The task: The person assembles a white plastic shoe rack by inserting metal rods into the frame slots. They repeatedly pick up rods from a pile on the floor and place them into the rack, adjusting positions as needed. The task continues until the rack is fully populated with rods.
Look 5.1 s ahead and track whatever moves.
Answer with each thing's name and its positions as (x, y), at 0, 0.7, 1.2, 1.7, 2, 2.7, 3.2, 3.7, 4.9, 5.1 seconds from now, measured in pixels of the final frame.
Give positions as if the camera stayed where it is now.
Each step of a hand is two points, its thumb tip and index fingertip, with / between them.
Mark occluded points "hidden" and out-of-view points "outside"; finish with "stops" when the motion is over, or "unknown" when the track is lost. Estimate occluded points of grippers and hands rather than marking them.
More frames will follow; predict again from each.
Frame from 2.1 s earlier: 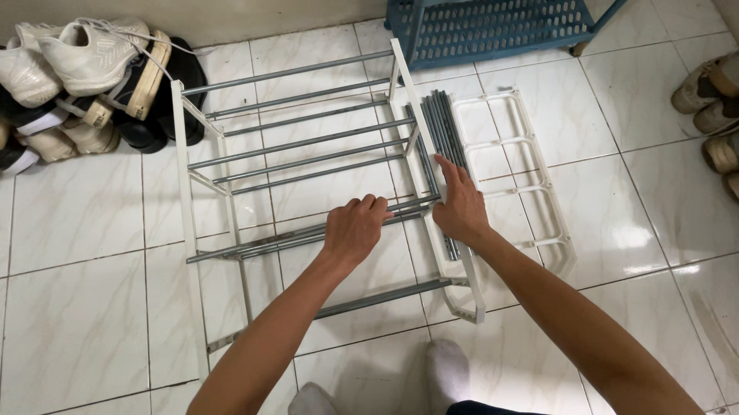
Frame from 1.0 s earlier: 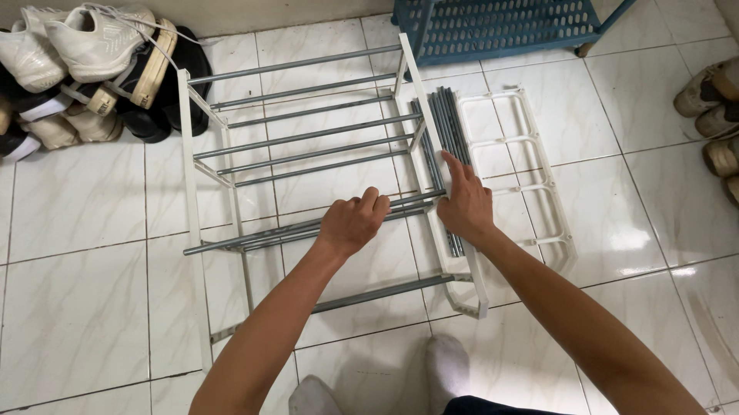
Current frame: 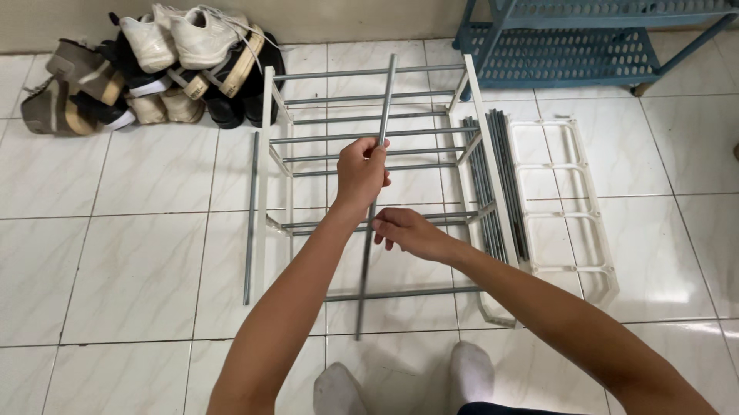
white shoe rack frame with metal rods: (379, 190) (379, 190) (379, 190) (379, 190) (379, 190) (379, 190) (383, 192) (378, 198) (386, 233) (388, 231)
gray metal rod: (375, 194) (331, 148) (227, 164) (237, 218) (239, 216) (251, 215) stops
gray metal rod: (374, 135) (374, 135) (374, 135) (374, 135) (374, 135) (374, 135) (374, 135) (374, 135) (384, 192) (384, 191)
left hand: (383, 149)/(388, 152) (327, 200)/(316, 193) (221, 218)/(216, 217) (229, 248)/(225, 247) (231, 250)/(227, 248) (286, 183)/(282, 173) (381, 214)/(378, 208) (391, 228)/(380, 229) (440, 196)/(433, 185) (434, 192)/(429, 183)
right hand: (375, 224)/(375, 235) (310, 170)/(321, 188) (232, 211)/(229, 190) (244, 220)/(230, 209) (246, 219)/(232, 210) (390, 168)/(387, 150) (483, 183)/(505, 146) (486, 175)/(502, 138) (503, 187)/(512, 155) (503, 197)/(512, 155)

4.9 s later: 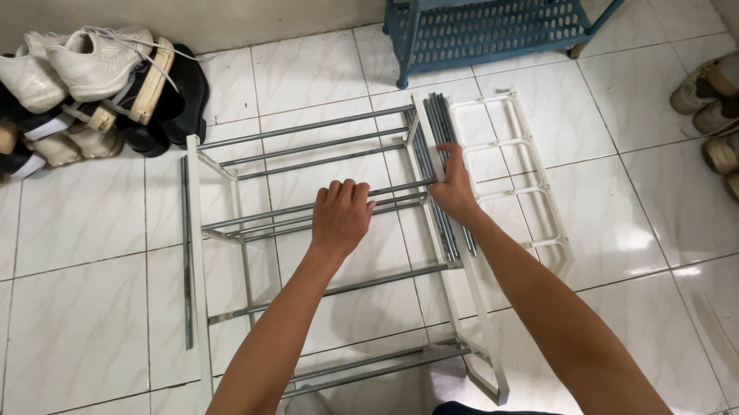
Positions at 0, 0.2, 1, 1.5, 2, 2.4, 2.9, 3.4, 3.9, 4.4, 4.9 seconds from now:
white shoe rack frame with metal rods: (329, 248) (330, 246) (328, 245) (331, 246) (332, 244) (334, 243) (334, 249) (331, 266) (306, 263) (299, 250) (307, 245)
gray metal rod: (319, 205) (320, 204) (319, 206) (321, 206) (320, 206) (320, 207) (321, 207) (322, 205) (316, 205) (311, 205) (339, 206)
left hand: (372, 204)/(363, 194) (367, 199)/(358, 192) (369, 198)/(349, 205) (398, 202)/(387, 191) (400, 192)/(382, 194) (402, 191)/(381, 196) (385, 196)/(367, 202) (280, 222)/(274, 207) (193, 244)/(167, 226) (188, 242)/(172, 225) (187, 241)/(174, 224)
right hand: (438, 181)/(441, 146) (440, 191)/(442, 147) (441, 191)/(439, 146) (437, 186)/(442, 146) (437, 185)/(441, 147) (437, 187)/(439, 147) (435, 187)/(439, 140) (319, 225)/(297, 194) (227, 243)/(214, 224) (196, 239)/(200, 234) (221, 218)/(236, 231)

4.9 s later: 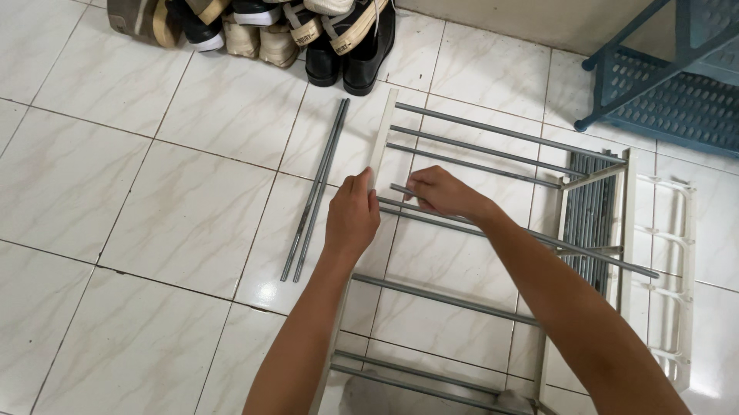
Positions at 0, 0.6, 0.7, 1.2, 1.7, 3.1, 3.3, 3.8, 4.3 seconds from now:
white shoe rack frame with metal rods: (479, 254) (476, 272) (476, 272) (476, 272) (476, 272) (476, 272) (476, 272) (479, 282) (479, 294)
gray metal rod: (522, 231) (546, 218) (529, 218) (444, 183) (319, 169) (307, 191) stops
left hand: (372, 192)/(368, 171) (408, 219)/(410, 195) (414, 217)/(411, 210) (377, 231)/(370, 219) (297, 217)/(294, 208) (332, 205)/(328, 191) (391, 205)/(392, 192) (433, 240)/(449, 222) (426, 248)/(444, 237)
right hand: (407, 186)/(411, 203) (431, 215)/(423, 207) (428, 219)/(418, 212) (412, 209)/(401, 205) (332, 203)/(335, 162) (364, 195)/(364, 157) (429, 201)/(428, 174) (500, 242)/(492, 230) (502, 259)/(487, 245)

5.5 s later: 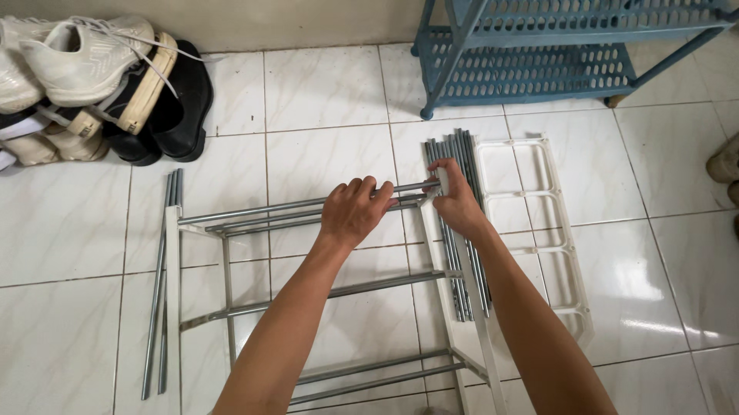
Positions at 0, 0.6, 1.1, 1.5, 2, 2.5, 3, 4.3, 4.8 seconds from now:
white shoe rack frame with metal rods: (327, 294) (327, 289) (328, 290) (328, 290) (330, 294) (327, 293) (325, 315) (256, 356) (230, 357)
left hand: (392, 202)/(385, 190) (395, 195)/(377, 201) (397, 193)/(378, 202) (395, 188)/(377, 206) (398, 198)/(383, 196) (399, 194)/(378, 196) (370, 206)/(367, 192) (172, 249)/(152, 226) (168, 254)/(152, 225)
right hand: (443, 204)/(431, 170) (442, 207)/(434, 175) (442, 206)/(434, 177) (441, 206)/(434, 178) (447, 204)/(437, 180) (443, 203)/(435, 178) (435, 204)/(445, 160) (181, 244)/(174, 228) (178, 234)/(186, 233)

